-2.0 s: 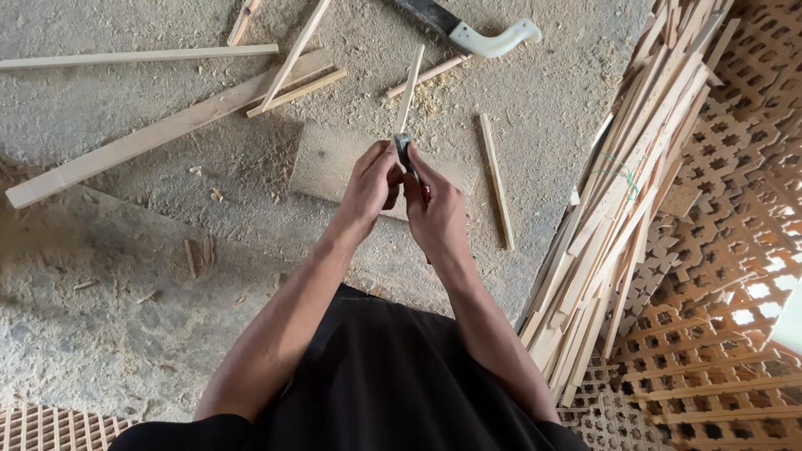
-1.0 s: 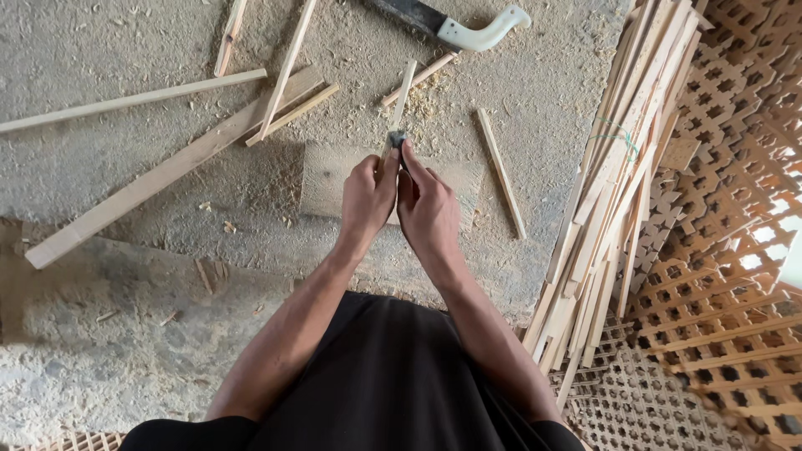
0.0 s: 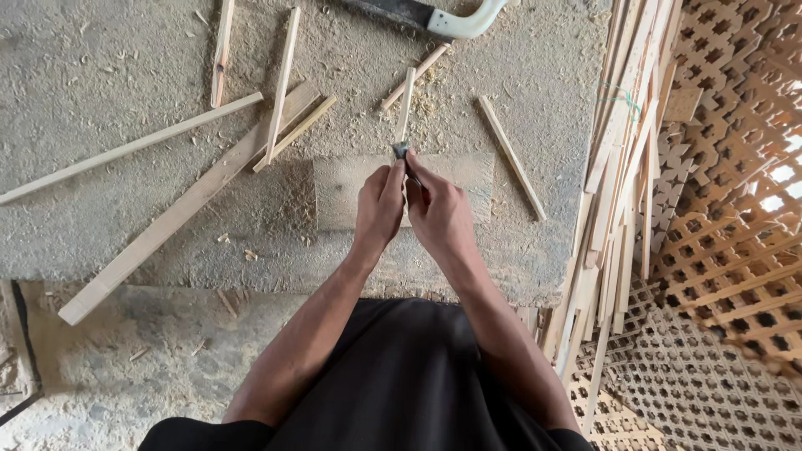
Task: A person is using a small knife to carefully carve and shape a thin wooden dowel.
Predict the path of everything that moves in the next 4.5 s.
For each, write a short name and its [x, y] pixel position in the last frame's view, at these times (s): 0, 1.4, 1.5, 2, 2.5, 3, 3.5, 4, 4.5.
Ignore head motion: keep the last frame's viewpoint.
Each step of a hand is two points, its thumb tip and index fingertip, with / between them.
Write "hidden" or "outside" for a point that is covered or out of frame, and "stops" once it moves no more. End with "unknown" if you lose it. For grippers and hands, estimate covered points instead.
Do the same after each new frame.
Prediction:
thin pale wooden dowel: [400, 138] [405, 167] [403, 166] [400, 160] [399, 151] [399, 147] [401, 140] [402, 146] [401, 156]
red-handled carving knife: [422, 195] [432, 197] [440, 192] [431, 217] [425, 189] [423, 179] stops
left hand: [404, 160]/[405, 190] [411, 176]/[404, 222] [407, 178]/[403, 226] [392, 174]/[406, 171] [407, 169]/[406, 194] [410, 159]/[403, 189] [395, 150]/[406, 186] [400, 154]/[410, 162] [410, 157]/[405, 195]
right hand: [411, 185]/[408, 157] [425, 191]/[419, 160] [432, 183]/[429, 150] [420, 200]/[415, 164] [411, 179]/[406, 149] [414, 171]/[407, 141] stops

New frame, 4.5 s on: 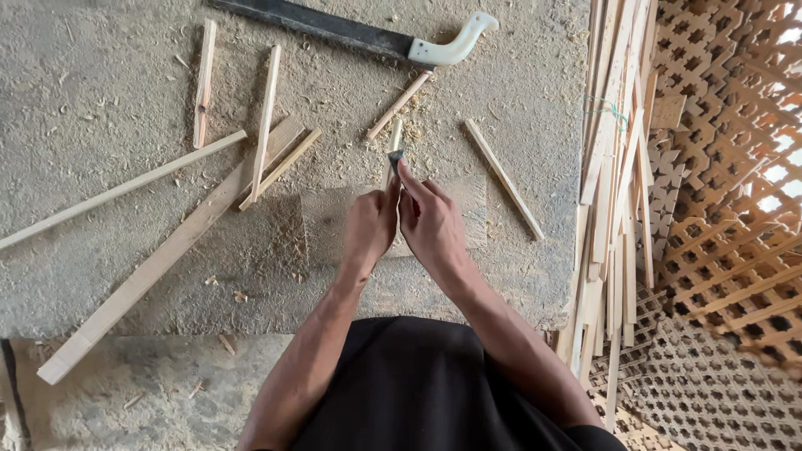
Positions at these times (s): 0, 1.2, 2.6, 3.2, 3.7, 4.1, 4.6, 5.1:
thin pale wooden dowel: [390, 184] [390, 184] [387, 190] [394, 202] [394, 203] [390, 206] [394, 215] [392, 214]
red-handled carving knife: [417, 207] [417, 214] [411, 215] [421, 210] [427, 226] [420, 219] [420, 211] [418, 221]
left hand: [399, 185]/[397, 223] [393, 187]/[397, 211] [394, 187]/[399, 230] [398, 192]/[398, 238] [395, 189]/[406, 197] [396, 187]/[407, 218] [399, 189]/[409, 232] [396, 194]/[404, 232]

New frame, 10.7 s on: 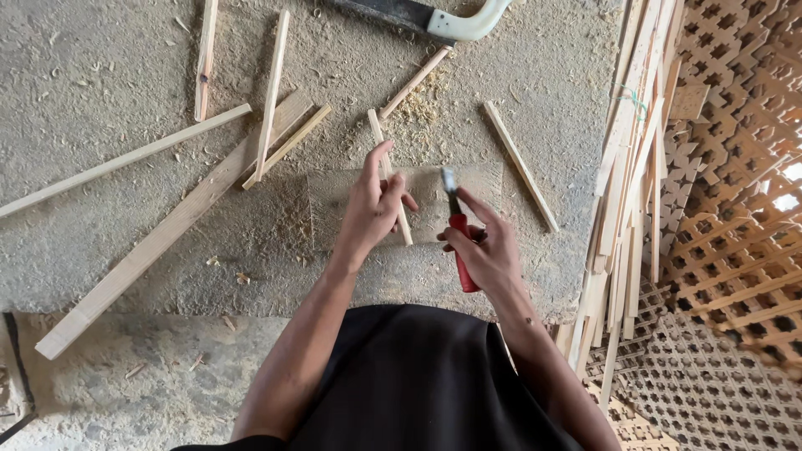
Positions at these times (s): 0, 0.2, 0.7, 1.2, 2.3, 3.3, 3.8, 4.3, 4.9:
thin pale wooden dowel: [390, 177] [385, 178] [403, 172] [419, 165] stops
red-handled carving knife: [459, 228] [442, 226] [443, 221] [465, 225] [442, 215] [439, 217] [435, 212] stops
left hand: [403, 179]/[391, 146] [394, 175]/[379, 136] [400, 180]/[389, 142] [412, 200]/[413, 175] [418, 205]/[415, 191] stops
right hand: [451, 234]/[460, 195] [436, 235]/[441, 190] [442, 252]/[440, 203] [462, 249]/[469, 210] [445, 233]/[444, 203] [437, 233]/[437, 203] [431, 226]/[432, 197] [431, 227]/[433, 194] [435, 223]/[437, 192]

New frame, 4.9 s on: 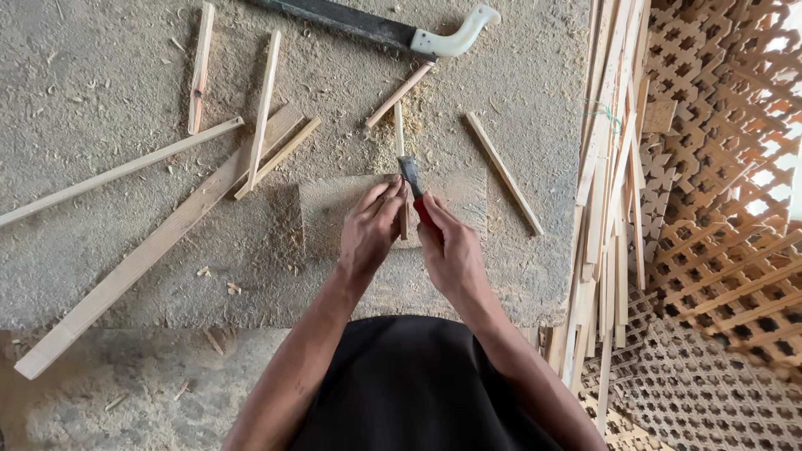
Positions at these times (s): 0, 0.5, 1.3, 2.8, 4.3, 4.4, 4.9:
red-handled carving knife: [425, 213] [427, 211] [421, 200] stops
right hand: [424, 226]/[424, 197] [423, 225]/[425, 197] [420, 213]/[419, 185] [419, 203]/[417, 177] [417, 206]/[414, 177] stops

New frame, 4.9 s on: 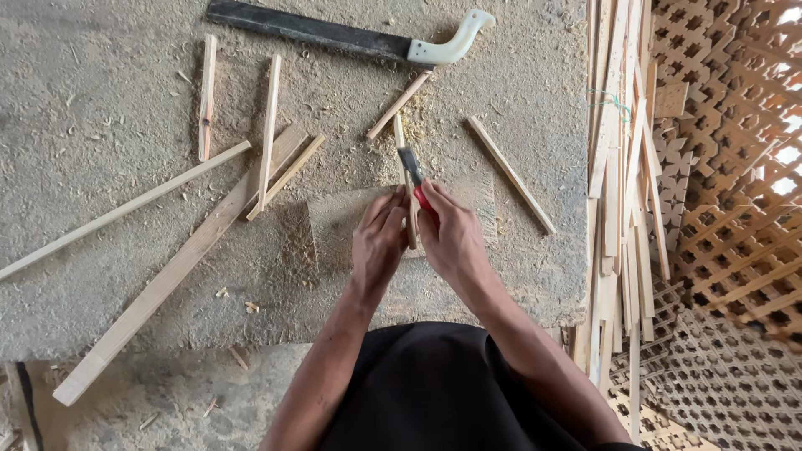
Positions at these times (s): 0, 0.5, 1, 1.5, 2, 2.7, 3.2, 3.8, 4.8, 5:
red-handled carving knife: [426, 203] [425, 193] [422, 189] [421, 187] [420, 177] [423, 182] [428, 188] stops
right hand: [422, 215]/[419, 186] [422, 206]/[420, 179] [418, 198]/[416, 172] [416, 198]/[414, 171] [421, 191]/[418, 165] [419, 194]/[418, 168] [428, 197]/[422, 177] [422, 201]/[417, 176] stops

